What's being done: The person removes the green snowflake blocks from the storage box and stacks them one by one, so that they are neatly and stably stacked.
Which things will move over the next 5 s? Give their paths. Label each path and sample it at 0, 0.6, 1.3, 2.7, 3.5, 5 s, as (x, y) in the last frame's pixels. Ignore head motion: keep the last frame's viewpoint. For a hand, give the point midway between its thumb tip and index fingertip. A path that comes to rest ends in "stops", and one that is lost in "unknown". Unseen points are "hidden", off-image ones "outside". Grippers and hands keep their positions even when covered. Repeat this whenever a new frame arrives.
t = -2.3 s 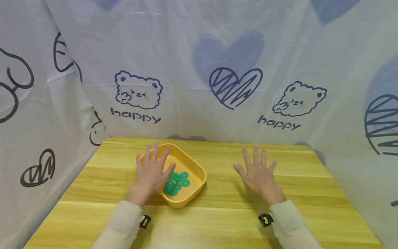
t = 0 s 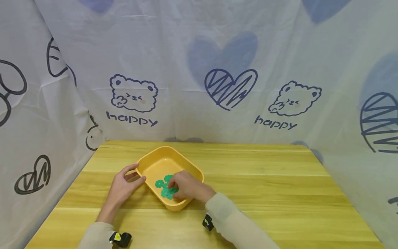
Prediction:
green snowflake block: (173, 192) (172, 193) (172, 194) (191, 178) (231, 180) (250, 191)
right hand: (171, 190) (170, 193) (170, 194) (190, 177) (228, 179) (244, 189)

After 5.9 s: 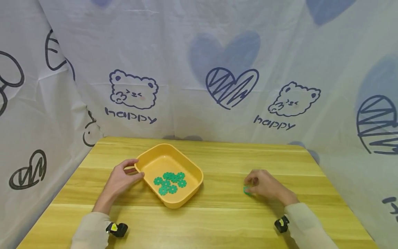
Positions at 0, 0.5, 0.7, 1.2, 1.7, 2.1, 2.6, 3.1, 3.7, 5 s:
green snowflake block: (175, 178) (175, 178) (175, 178) (175, 178) (176, 179) (176, 179) (176, 180) (176, 180) (173, 181) (217, 174)
right hand: (240, 184) (214, 173) (202, 170) (179, 175) (174, 176) (174, 178) (173, 178) (175, 178) (172, 180) (214, 173)

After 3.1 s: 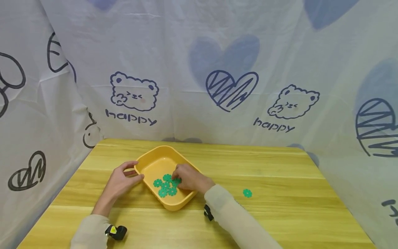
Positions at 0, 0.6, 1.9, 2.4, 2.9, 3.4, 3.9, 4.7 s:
green snowflake block: (176, 182) (172, 183) (217, 176) (237, 182) (246, 188) (248, 191) stops
right hand: (175, 180) (171, 182) (214, 175) (233, 180) (242, 186) (244, 188) stops

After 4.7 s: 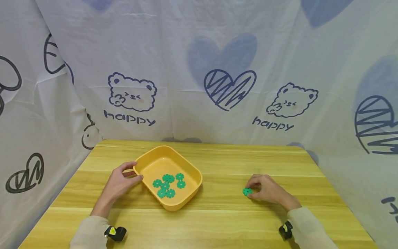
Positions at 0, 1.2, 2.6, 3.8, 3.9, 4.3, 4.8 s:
right hand: (242, 190) (242, 190) (199, 174) (171, 177) (170, 177) (169, 179) (169, 180)

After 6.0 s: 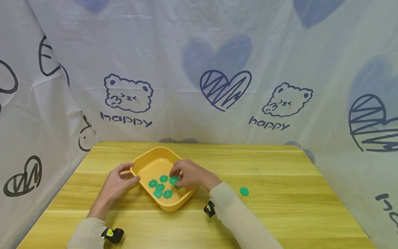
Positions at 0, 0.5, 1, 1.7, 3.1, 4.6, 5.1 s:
green snowflake block: (174, 181) (184, 180) (198, 178) (223, 179) (245, 189) stops
right hand: (173, 178) (183, 178) (196, 176) (220, 177) (242, 187) stops

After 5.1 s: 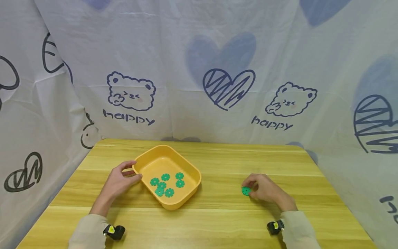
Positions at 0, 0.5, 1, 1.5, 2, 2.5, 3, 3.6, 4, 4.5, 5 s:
right hand: (241, 187) (241, 187) (241, 187) (241, 187) (234, 177) (199, 174) (177, 183) (170, 189) stops

